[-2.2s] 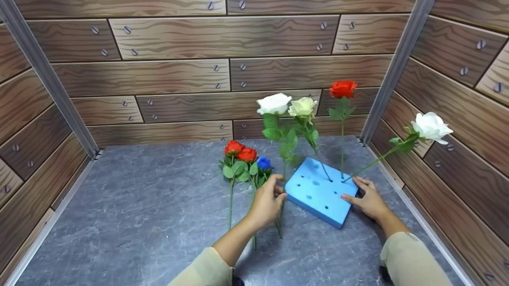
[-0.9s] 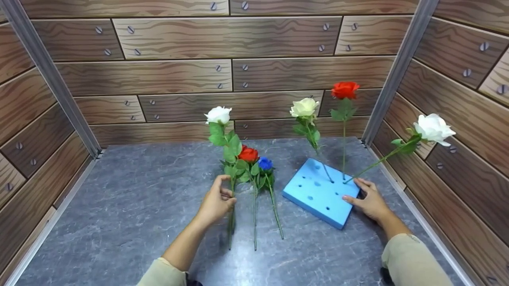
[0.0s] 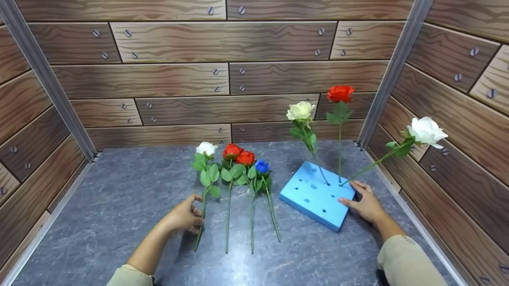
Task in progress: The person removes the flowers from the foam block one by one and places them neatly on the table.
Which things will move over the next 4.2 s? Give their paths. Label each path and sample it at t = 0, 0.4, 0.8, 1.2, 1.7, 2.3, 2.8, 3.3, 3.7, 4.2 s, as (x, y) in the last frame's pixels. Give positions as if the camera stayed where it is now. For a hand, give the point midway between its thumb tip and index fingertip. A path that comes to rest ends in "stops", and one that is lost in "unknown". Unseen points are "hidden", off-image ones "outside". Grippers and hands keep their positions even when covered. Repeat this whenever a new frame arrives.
small white rose: (206, 188) (208, 195) (211, 197) (224, 189) stops
left hand: (214, 214) (214, 218) (215, 219) (229, 207) (267, 194) (303, 180) (314, 174) (324, 174) (323, 172) (328, 175)

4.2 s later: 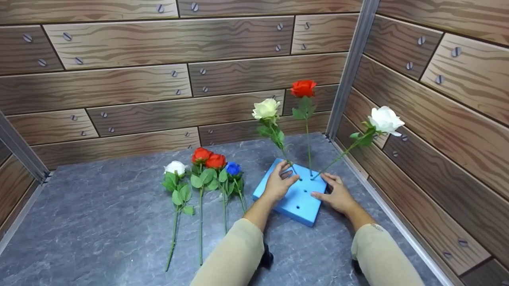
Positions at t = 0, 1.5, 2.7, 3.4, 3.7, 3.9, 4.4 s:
pale yellow rose: (277, 139) (263, 148) (244, 141) (206, 151) (191, 161) (175, 170) (147, 186)
left hand: (299, 170) (292, 166) (258, 171) (221, 183) (203, 191) (189, 196) (166, 207)

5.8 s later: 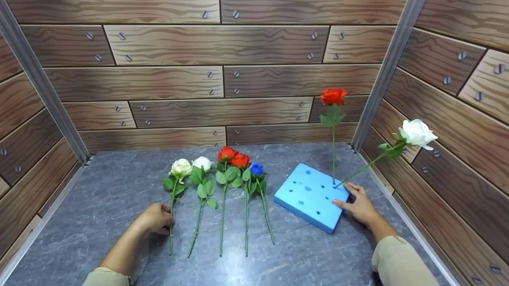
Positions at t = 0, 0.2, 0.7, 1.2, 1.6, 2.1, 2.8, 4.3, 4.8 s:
large white rose: (383, 155) (383, 155) (383, 155) (383, 155) (383, 155) (383, 155) (383, 155) (381, 160) (353, 170)
left hand: (183, 221) (182, 218) (183, 205) (220, 180) (252, 175) (296, 178) (330, 181) (349, 189) (346, 188)

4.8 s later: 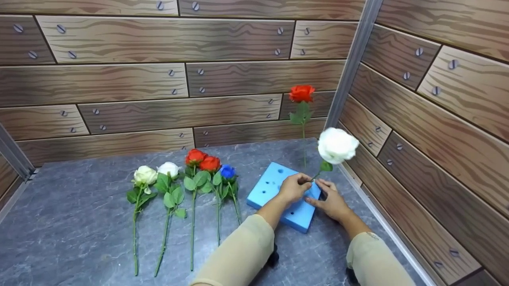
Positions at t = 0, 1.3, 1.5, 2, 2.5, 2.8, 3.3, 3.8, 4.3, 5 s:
large white rose: (324, 167) (303, 155) (299, 148) (287, 127) (276, 125) (264, 133) (243, 141) (222, 151) (198, 159) (149, 179)
left hand: (318, 185) (314, 178) (313, 172) (302, 170) (284, 172) (273, 178) (253, 186) (233, 195) (208, 204) (159, 222)

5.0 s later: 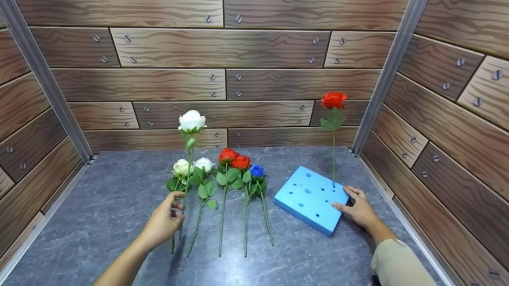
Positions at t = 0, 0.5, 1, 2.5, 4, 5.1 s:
large white rose: (189, 169) (168, 188) (152, 201) (159, 203) stops
left hand: (194, 209) (175, 220) (160, 228) (219, 209) (305, 175) (334, 181)

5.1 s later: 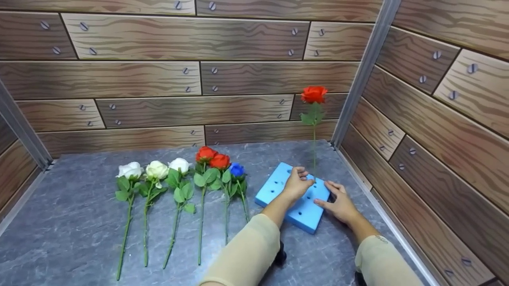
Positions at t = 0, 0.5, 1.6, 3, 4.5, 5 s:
large red rose: (315, 133) (315, 133) (309, 151) (275, 141) (251, 137) (234, 150)
left hand: (316, 176) (316, 178) (320, 176) (307, 171) (279, 177) (250, 190)

